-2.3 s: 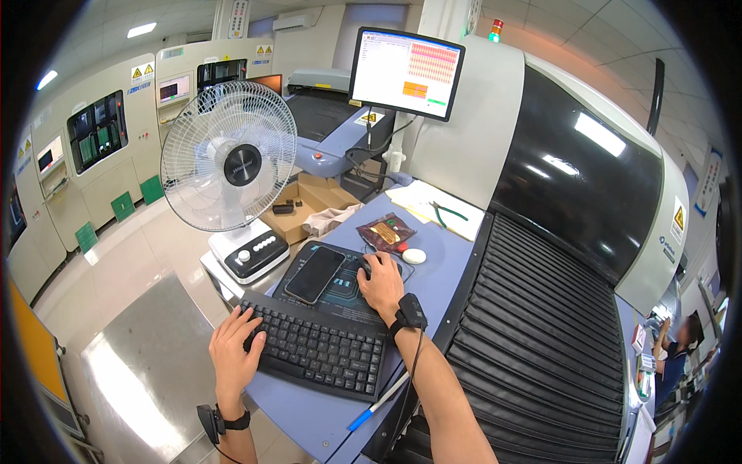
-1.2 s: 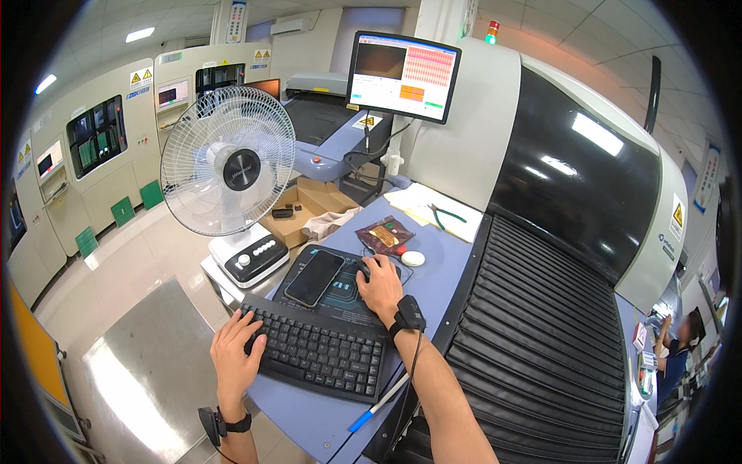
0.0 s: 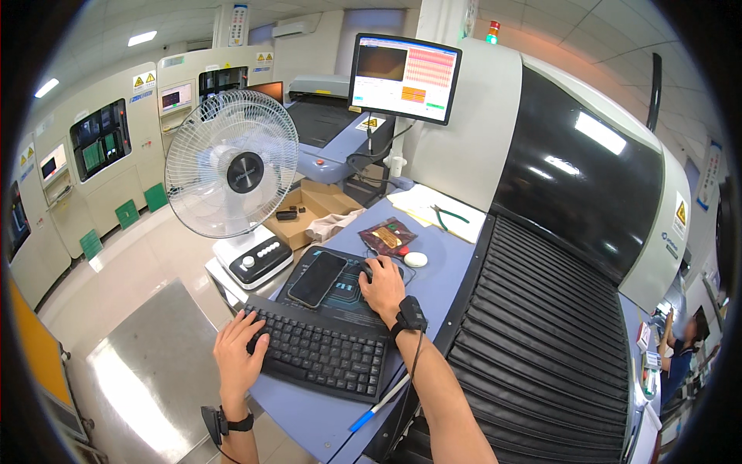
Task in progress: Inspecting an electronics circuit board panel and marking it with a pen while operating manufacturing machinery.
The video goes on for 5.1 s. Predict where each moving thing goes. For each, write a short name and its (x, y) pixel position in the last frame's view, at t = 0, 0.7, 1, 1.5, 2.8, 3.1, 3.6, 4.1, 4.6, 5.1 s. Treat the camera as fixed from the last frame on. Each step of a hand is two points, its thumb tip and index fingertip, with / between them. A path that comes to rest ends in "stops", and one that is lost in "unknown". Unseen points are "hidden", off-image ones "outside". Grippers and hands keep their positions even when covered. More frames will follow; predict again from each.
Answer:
left hand: (265, 337)/(260, 324) outside/(230, 454) (187, 461)/outside (189, 444)/(307, 458) (199, 334)/(210, 328) (219, 336)/(225, 319) (219, 343)/(226, 329) (219, 344)/(227, 330) (220, 345)/(227, 332) (214, 343)/(221, 330)

